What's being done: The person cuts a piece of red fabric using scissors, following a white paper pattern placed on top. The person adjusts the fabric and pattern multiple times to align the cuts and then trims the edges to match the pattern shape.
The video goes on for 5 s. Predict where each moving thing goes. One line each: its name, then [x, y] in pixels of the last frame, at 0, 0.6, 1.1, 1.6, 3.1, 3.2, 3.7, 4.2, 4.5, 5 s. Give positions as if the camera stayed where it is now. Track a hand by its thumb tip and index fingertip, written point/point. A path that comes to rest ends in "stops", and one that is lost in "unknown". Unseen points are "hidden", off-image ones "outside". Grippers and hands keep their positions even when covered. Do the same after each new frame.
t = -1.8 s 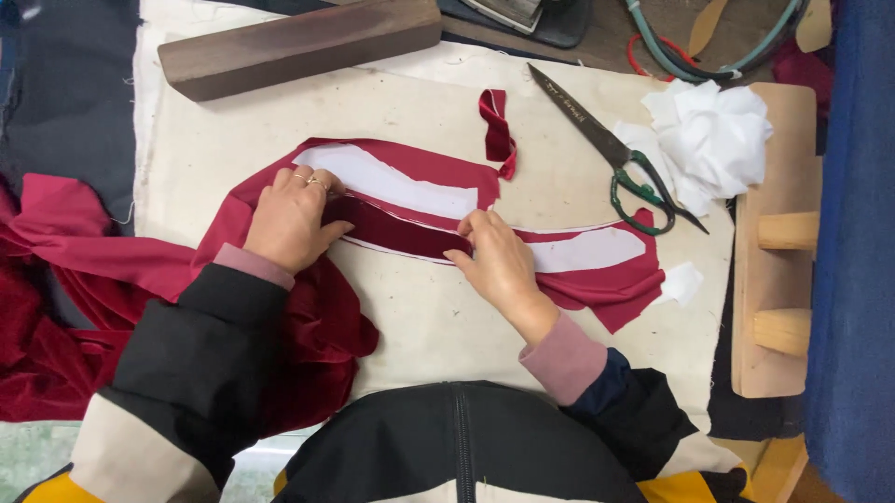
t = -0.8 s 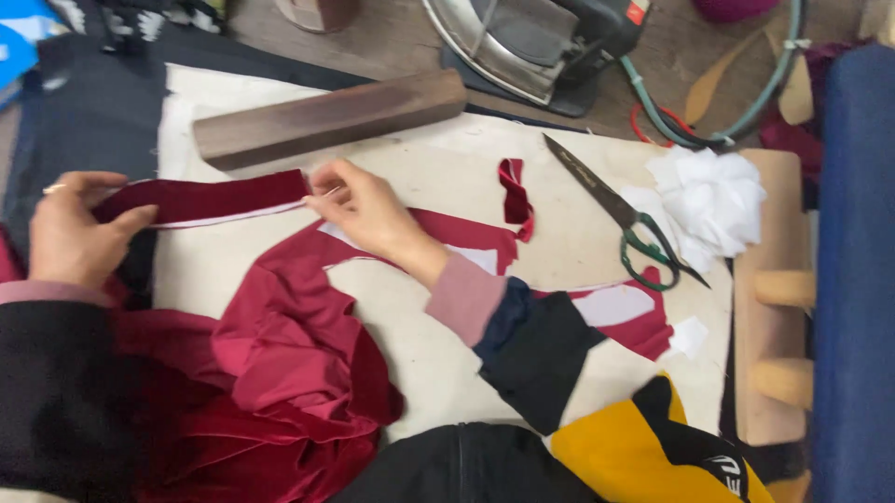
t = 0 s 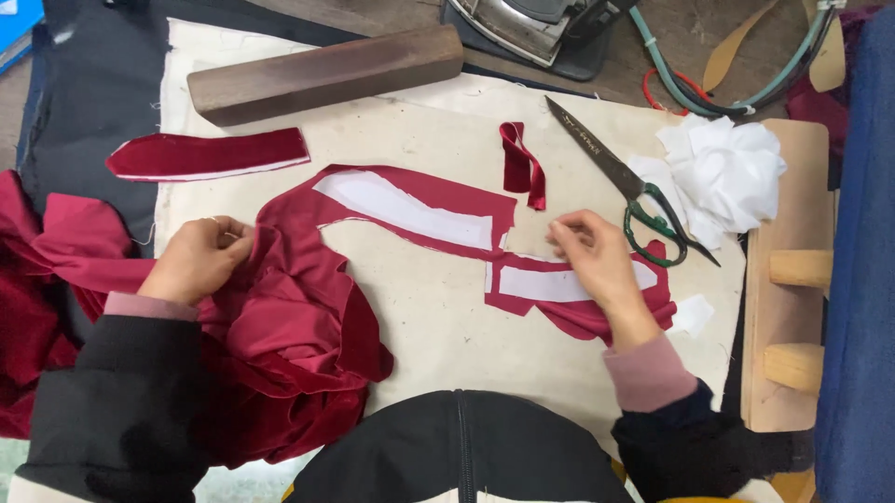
green-handled tailor scissors: [629, 183] [629, 183] [629, 183] [629, 183] [629, 183] [629, 183] [629, 183] [639, 181] [712, 134] [623, 232]
large crumpled red velvet fabric: [259, 335] [266, 338] [262, 337] [294, 337] [276, 304] [276, 304] [228, 290] [255, 302] stops
jagged red fabric piece with white pattern: [566, 293] [566, 293] [566, 293] [566, 293] [588, 294] stops
left hand: [252, 238]/[255, 248] [289, 241]/[279, 243] [269, 228]/[274, 214] [310, 256]/[302, 224] [481, 322]/[504, 310] [482, 324]/[504, 312] [362, 247]/[369, 222] [247, 156]/[247, 150] [192, 171]/[154, 135] [169, 167]/[129, 163]
right hand: [552, 227]/[550, 228] [646, 215]/[653, 204] [661, 220]/[666, 199] [634, 231]/[633, 224] [664, 317]/[668, 305] [665, 318]/[668, 305] [658, 246]/[660, 202] [667, 233]/[673, 183] [678, 207]/[695, 157] [620, 251]/[636, 256]

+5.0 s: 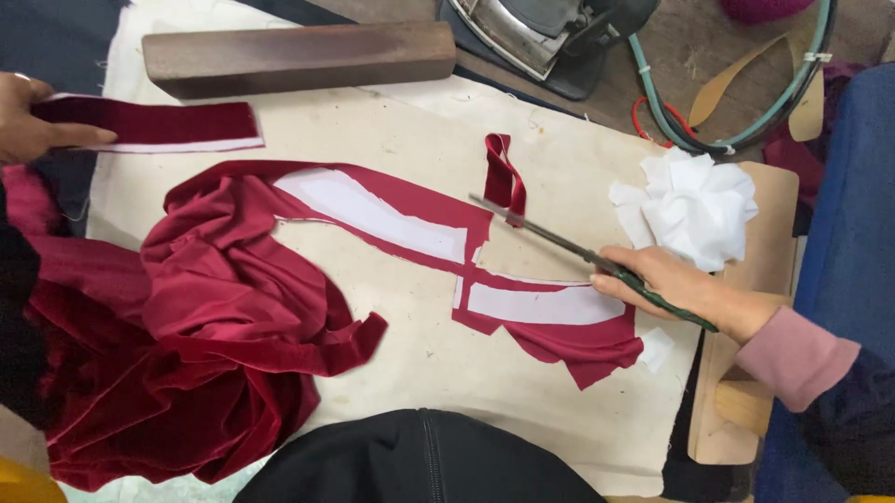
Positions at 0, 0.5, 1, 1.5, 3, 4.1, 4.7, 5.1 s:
green-handled tailor scissors: [598, 261] [592, 290] [568, 274] [569, 270] [504, 259] [476, 263] [463, 266] [474, 264]
large crumpled red velvet fabric: [196, 328] [196, 328] [196, 328] [196, 328] [196, 328] [65, 277] [47, 275] [110, 299]
left hand: [116, 134]/[68, 123] [358, 268]/[354, 222] [367, 256]/[373, 228] [367, 253]/[373, 229] [365, 256]/[370, 231] [276, 166]/[270, 150] [269, 140]/[247, 138] [309, 235]/[321, 188]
right hand: [593, 281]/[609, 287] [602, 312]/[602, 320] [569, 288]/[572, 297] [564, 280]/[586, 301] [495, 268]/[524, 291] [468, 278]/[494, 300] [451, 280]/[488, 300] [465, 277]/[480, 298]

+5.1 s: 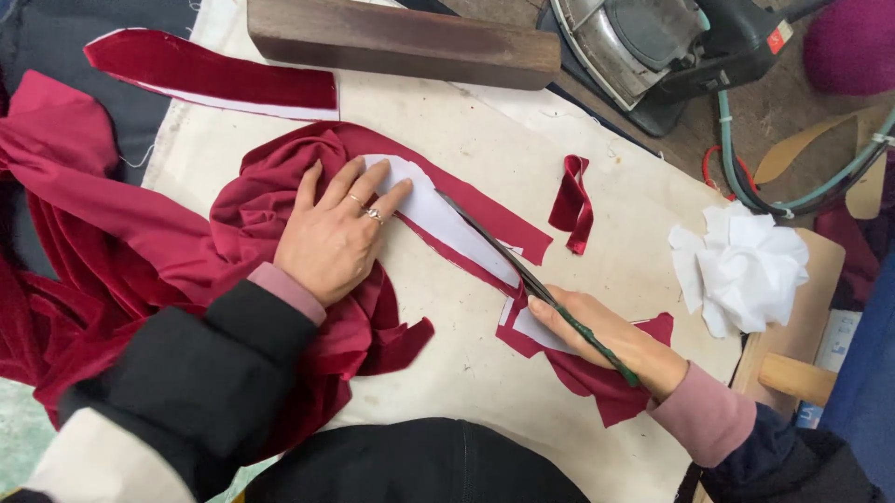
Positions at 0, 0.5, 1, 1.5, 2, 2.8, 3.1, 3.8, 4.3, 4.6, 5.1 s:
green-handled tailor scissors: [537, 286] [525, 286] [528, 282] [520, 258] [527, 235] [524, 219] [534, 203] [525, 164] [513, 131] [520, 126] [494, 313]
large crumpled red velvet fabric: [161, 258] [161, 258] [161, 258] [161, 258] [161, 258] [161, 258] [161, 258] [161, 258] [161, 258] [161, 258] [116, 253]
left hand: [379, 228]/[404, 183] [388, 220]/[406, 183] [387, 235]/[398, 187] [385, 230]/[390, 186] [385, 226]/[390, 183] [384, 222]/[385, 181] [384, 220]/[384, 181] [394, 227]/[380, 181] [390, 225]/[380, 182] [392, 228]/[380, 185] [331, 213]/[336, 183]
right hand: [529, 299]/[533, 321] [514, 293]/[531, 324] [516, 286]/[533, 319] [513, 265]/[530, 301] [525, 240]/[542, 281] [515, 233]/[544, 252] [529, 211]/[556, 236] [524, 185]/[561, 181] [507, 159]/[549, 146] [511, 153]/[552, 123] [495, 344]/[516, 370]

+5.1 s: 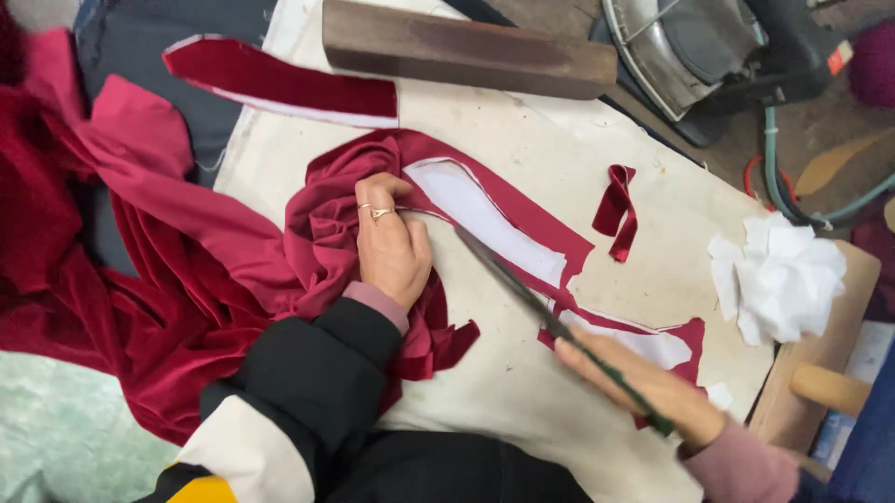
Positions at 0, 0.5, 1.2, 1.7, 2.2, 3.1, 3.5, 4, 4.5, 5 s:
green-handled tailor scissors: [551, 321] [489, 306] [457, 300] [435, 276] [504, 340] [641, 441] [624, 453] [588, 439] [598, 450] [583, 439]
large crumpled red velvet fabric: [210, 258] [179, 236] [143, 201] [118, 186] [220, 291] [360, 338] stops
red collar piece with white pattern: [484, 224] [484, 224] [484, 224] [484, 224] [484, 224] [508, 254] [489, 241] [495, 285] [493, 311] [495, 319]
left hand: [399, 222]/[407, 194] [375, 210]/[382, 177] [374, 209]/[379, 176] [369, 180]/[350, 147] [217, 211]/[220, 168] [546, 256]/[550, 223] [531, 267]/[519, 253] [555, 291]/[542, 279] [551, 338]/[569, 324] [553, 344]/[571, 330]
right hand: [555, 352]/[571, 376] [477, 315]/[482, 347] [445, 299]/[434, 346] [415, 264]/[426, 316] [489, 345]/[479, 367] [625, 449]/[617, 467] [633, 468]/[610, 481] [602, 453]/[564, 472] [604, 469]/[568, 435] [583, 456]/[552, 457]

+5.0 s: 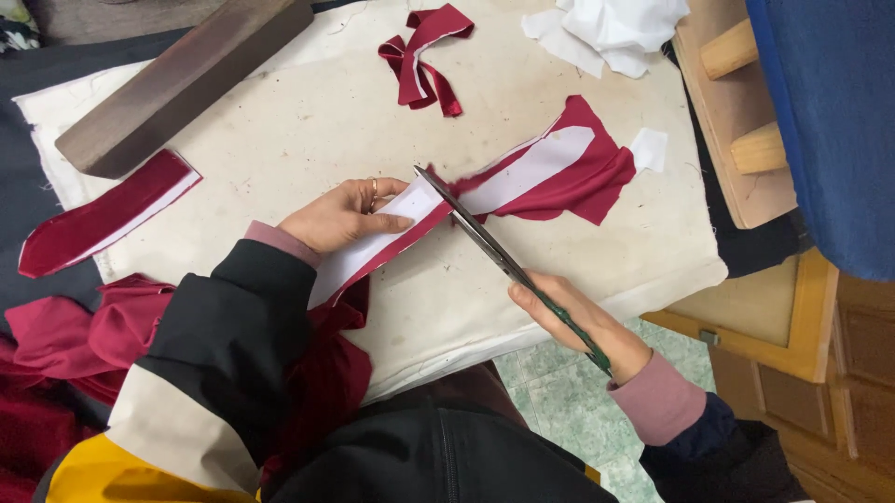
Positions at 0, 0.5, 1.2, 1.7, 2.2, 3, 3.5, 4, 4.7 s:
green-handled tailor scissors: [515, 271] [517, 232] [488, 207] [463, 192] [458, 193] [463, 194] [462, 196] [463, 198] [446, 192]
red collar piece with white pattern: [375, 243] [296, 171] [308, 149] [262, 137] [261, 147] [258, 149] [260, 153] [264, 151] [295, 152]
left hand: [407, 225]/[422, 202] [280, 162]/[225, 145] [340, 166]/[283, 113] [340, 157]/[241, 104] [334, 163]/[228, 113] [334, 167]/[224, 115] [332, 173]/[226, 117] [326, 175]/[232, 116] [355, 186]/[230, 117]
right hand: [516, 284]/[507, 304] [508, 242]/[513, 266] [502, 215]/[495, 237] [481, 215]/[464, 226] [489, 222]/[470, 230] [488, 222]/[478, 230] [486, 225]/[486, 236] [489, 230]/[504, 238] [472, 224]/[476, 231]

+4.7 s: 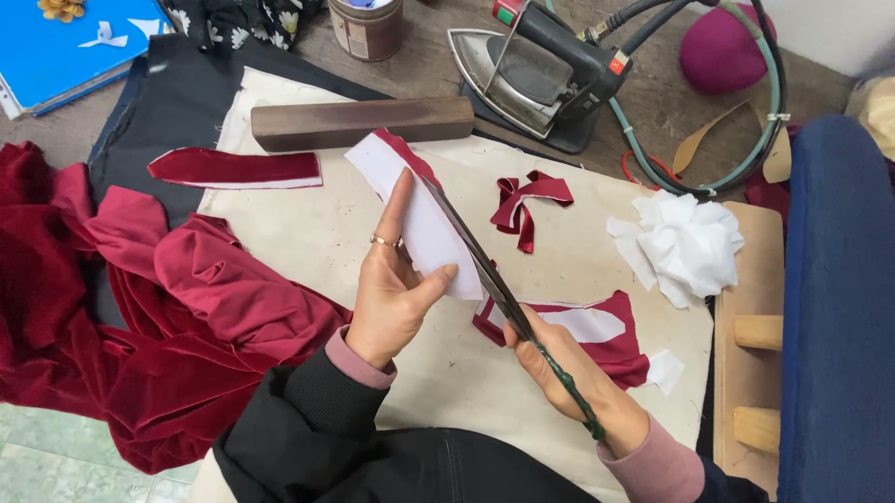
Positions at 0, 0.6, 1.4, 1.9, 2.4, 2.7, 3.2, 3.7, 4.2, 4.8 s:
green-handled tailor scissors: [509, 307] [509, 306] [503, 298] [503, 297] [507, 296] [507, 298] [633, 312] [684, 301] [675, 295] [675, 295]
red collar piece with white pattern: [420, 217] [417, 208] [432, 226] [441, 237] [453, 246] [457, 251] [401, 198] [474, 212] [483, 276] [369, 328]
jagged red fabric piece with white pattern: [583, 333] [583, 333] [583, 333] [583, 333] [583, 333] [583, 333] [583, 333] [583, 333] [585, 328] [516, 311]
thin red fabric trimming: hidden hidden hidden hidden hidden hidden [422, 232] [594, 210] stops
left hand: [454, 266]/[406, 176] [435, 241]/[409, 178] [455, 261]/[408, 182] [447, 249]/[411, 182] [461, 264]/[423, 198] [464, 267]/[430, 202] [425, 250]/[407, 226] [474, 240]/[476, 236] [495, 305]/[484, 299] [399, 284]/[384, 278]
right hand: [520, 344]/[510, 350] [517, 339]/[519, 356] [508, 330]/[489, 332] [521, 340]/[488, 330] [509, 329]/[498, 339] [508, 322]/[505, 345] [606, 320]/[629, 324] [660, 327]/[690, 309] [617, 318]/[631, 320] [574, 308]/[589, 309]

